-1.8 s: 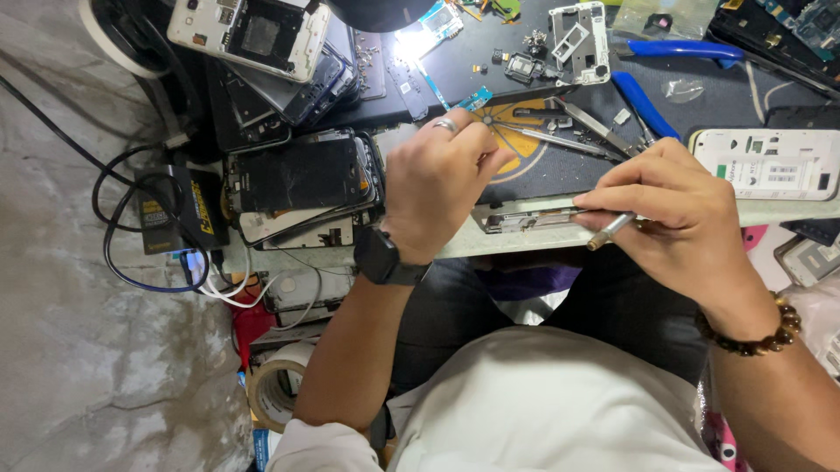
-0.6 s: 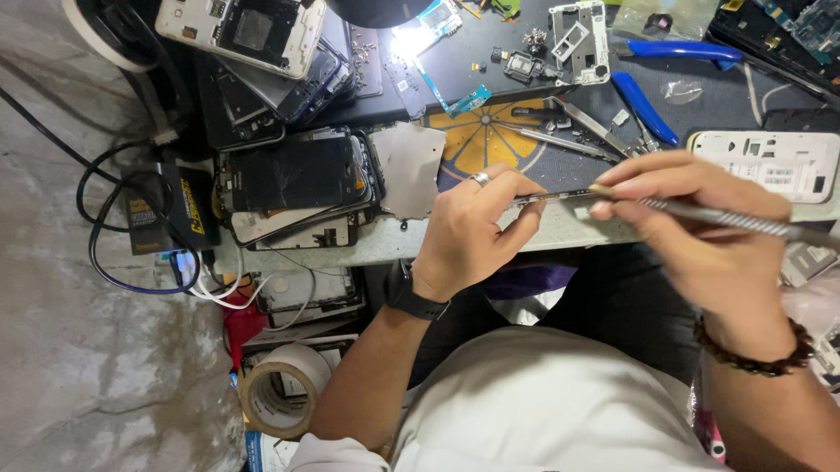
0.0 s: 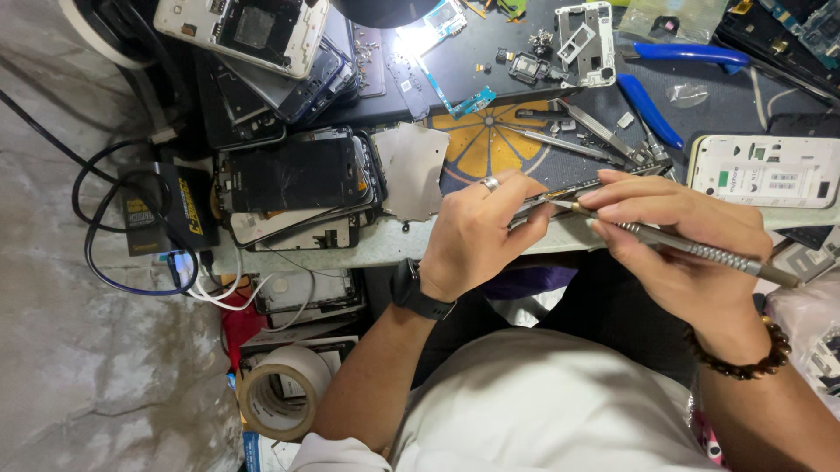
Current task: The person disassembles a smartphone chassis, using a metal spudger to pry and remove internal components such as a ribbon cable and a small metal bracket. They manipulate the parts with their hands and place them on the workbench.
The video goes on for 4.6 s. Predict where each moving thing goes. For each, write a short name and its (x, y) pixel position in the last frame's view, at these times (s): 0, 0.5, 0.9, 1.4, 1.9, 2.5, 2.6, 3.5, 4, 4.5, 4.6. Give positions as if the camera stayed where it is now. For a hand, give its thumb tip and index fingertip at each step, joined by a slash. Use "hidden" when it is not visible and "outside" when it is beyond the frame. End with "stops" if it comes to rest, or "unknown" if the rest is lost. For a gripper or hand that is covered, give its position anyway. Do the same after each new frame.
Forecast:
smartphone chassis with orange flex cables: (591, 185) (593, 189) (593, 189) (592, 190) (593, 191) (596, 196) (598, 196) (603, 200) (604, 195) (583, 203) (582, 204)
metal knife-style spudger: (676, 243) (675, 247) (674, 249) (674, 252) (674, 257) (629, 291) (628, 293) (693, 272) (690, 269) (694, 260) (686, 257)
left hand: (550, 209)/(539, 197) (551, 213)/(544, 202) (552, 214)/(544, 201) (551, 214)/(545, 203) (550, 215)/(544, 204) (550, 220)/(543, 207) (548, 222)/(542, 206) (554, 220)/(549, 212) (555, 218)/(548, 207) (543, 216)/(541, 199) (542, 216)/(541, 201)
right hand: (602, 221)/(609, 208) (601, 225)/(609, 212) (604, 227)/(607, 212) (603, 230)/(608, 212) (604, 231)/(606, 214) (578, 249)/(595, 236) (583, 256)/(595, 248) (618, 228)/(633, 221) (624, 229)/(633, 219) (610, 230)/(624, 217) (603, 234)/(615, 218)

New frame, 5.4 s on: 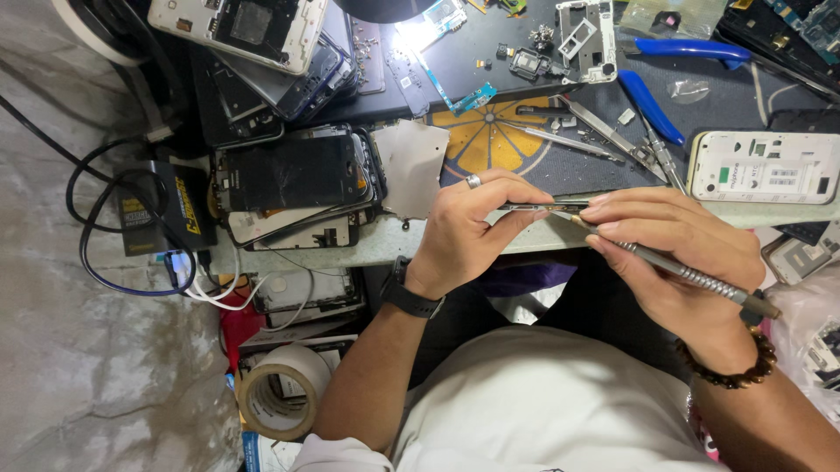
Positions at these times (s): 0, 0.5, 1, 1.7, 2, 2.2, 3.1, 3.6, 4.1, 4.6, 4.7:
metal knife-style spudger: (669, 265) (670, 267) (668, 267) (666, 274) (683, 274) (681, 272) (708, 220) (699, 252) (672, 283) (692, 264) (698, 248)
right hand: (592, 237)/(607, 224) (594, 241)/(610, 226) (593, 241)/(607, 227) (594, 242)/(611, 230) (608, 239)/(627, 227) (608, 240)/(626, 227) (620, 217)/(621, 205) (613, 225)/(620, 214) (604, 240)/(612, 232) (610, 233)/(621, 223) (616, 226)/(626, 215)

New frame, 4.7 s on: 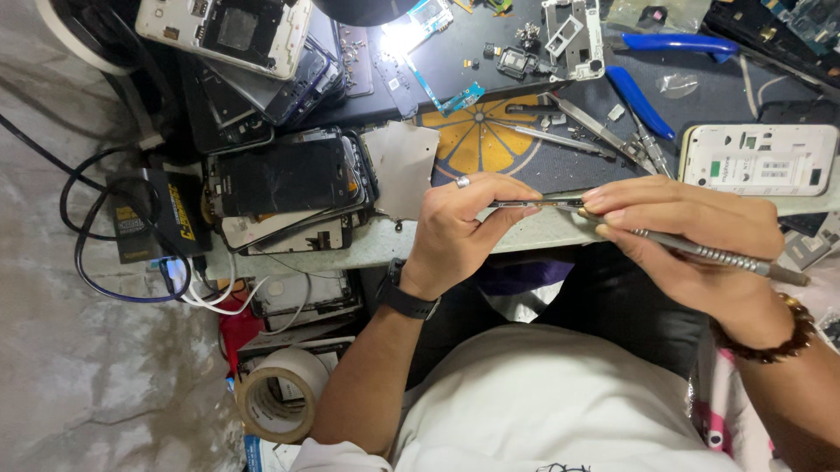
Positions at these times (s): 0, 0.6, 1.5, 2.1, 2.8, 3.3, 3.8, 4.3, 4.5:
smartphone chassis with orange flex cables: (571, 202) (570, 200) (568, 196) (567, 198) (569, 199) (535, 201) (524, 196) stops
metal knife-style spudger: (685, 245) (679, 287) (662, 275) (649, 275) (627, 252) (580, 239) (569, 237) (576, 243) (575, 241)
right hand: (605, 225)/(613, 214) (596, 234)/(602, 225) (592, 234)/(598, 223) (580, 236)/(592, 221) (600, 223)/(594, 194) (590, 215)/(555, 197) (562, 198)/(552, 187) stops

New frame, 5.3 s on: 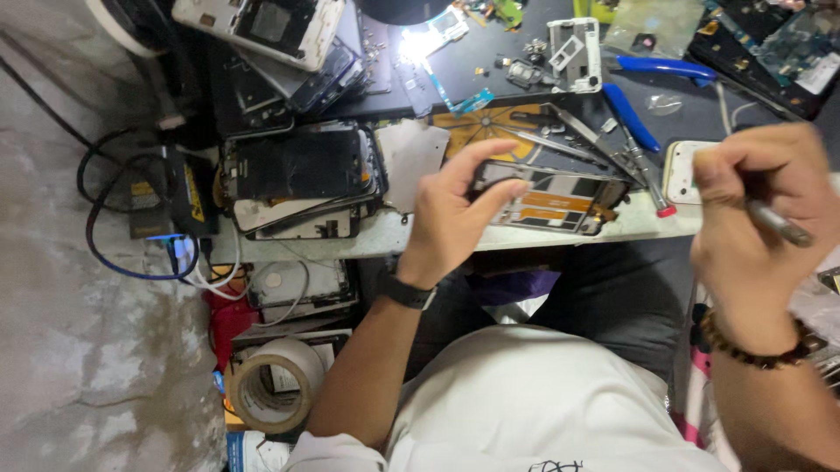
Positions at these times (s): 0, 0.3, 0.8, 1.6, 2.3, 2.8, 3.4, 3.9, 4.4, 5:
smartphone chassis with orange flex cables: (549, 199) (510, 194) (526, 194) stops
metal knife-style spudger: (764, 214) (697, 204) (646, 155) (623, 180) (693, 106) (664, 116) stops
small ribbon cable: (602, 179) (621, 173) (593, 181) (548, 193) (513, 167) (513, 165) (525, 171) (521, 32) (518, 38) hidden
left hand: (521, 189)/(511, 150) (488, 162)/(475, 122) (500, 156)/(487, 135) (536, 198)/(539, 191) (504, 167)/(508, 172) (501, 166)/(510, 172) (518, 174)/(518, 169) (497, 179)/(489, 163) (478, 172)/(475, 159) (493, 203)/(482, 190)
right hand: (696, 163)/(706, 176) (629, 176)/(635, 176) (580, 156)/(578, 156) (559, 195)/(558, 202) (693, 124)/(690, 107) (662, 144)/(671, 127) (541, 170)/(543, 173) (537, 22)/(541, 29) (562, 50)/(566, 48) (566, 252)/(594, 206)

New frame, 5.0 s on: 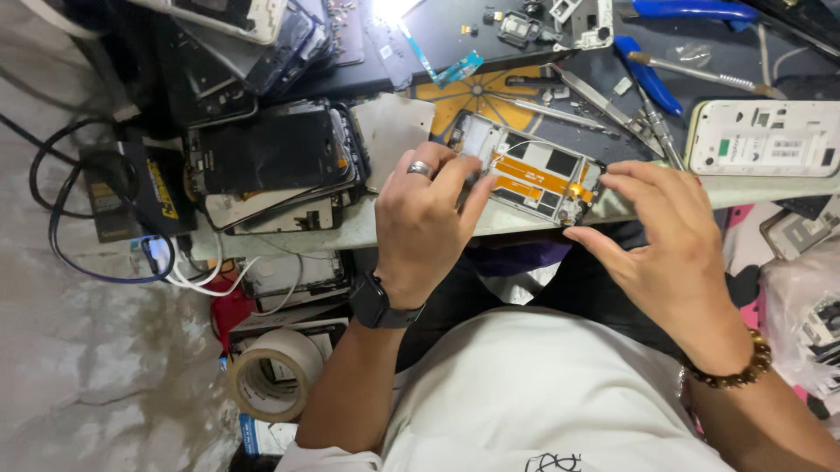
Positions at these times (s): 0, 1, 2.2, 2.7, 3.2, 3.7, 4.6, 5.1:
smartphone chassis with orange flex cables: (528, 170) (532, 176) (535, 187) (544, 184) (551, 178) (559, 159) (553, 153) (545, 156)
left hand: (489, 180)/(477, 166) (475, 147)/(470, 146) (456, 185)/(452, 171) (461, 180)/(460, 164) (471, 171)/(470, 152) (522, 182)/(512, 148) (484, 174)/(478, 132) (485, 194)/(453, 131)
right hand: (573, 233)/(608, 181) (572, 232)/(615, 160) (580, 241)/(623, 180) (581, 240)/(637, 181) (577, 243)/(638, 182) (573, 242)/(640, 178) (572, 228)/(637, 171) (587, 212)/(652, 146)

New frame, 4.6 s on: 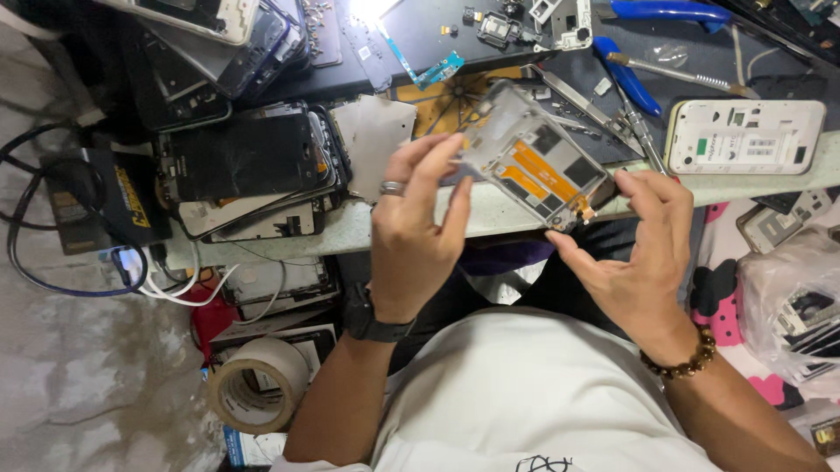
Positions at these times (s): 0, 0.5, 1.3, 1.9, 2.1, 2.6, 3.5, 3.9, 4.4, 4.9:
smartphone chassis with orange flex cables: (535, 157) (527, 160) (516, 186) (486, 143) (490, 149) (490, 151) (487, 160) (495, 168) (480, 167) (480, 167)
small metal bracket: (623, 126) (623, 126) (623, 126) (623, 126) (623, 126) (623, 126) (623, 126) (629, 128) (607, 146) (567, 191)
left hand: (467, 179)/(459, 138) (469, 200)/(434, 137) (509, 235)/(506, 161) (421, 140)/(495, 141) (425, 143)/(500, 148) (445, 160)/(503, 152) (488, 207)/(474, 155) (493, 218)/(481, 163) (517, 199)/(503, 155) (555, 170)/(560, 195)
right hand: (558, 231)/(620, 175) (572, 216)/(634, 150) (576, 234)/(634, 139) (598, 202)/(656, 138) (591, 209)/(641, 150) (581, 212)/(622, 152) (693, 162)/(719, 144) (636, 155)/(653, 143) (636, 148)/(627, 153) (592, 188)/(580, 191)

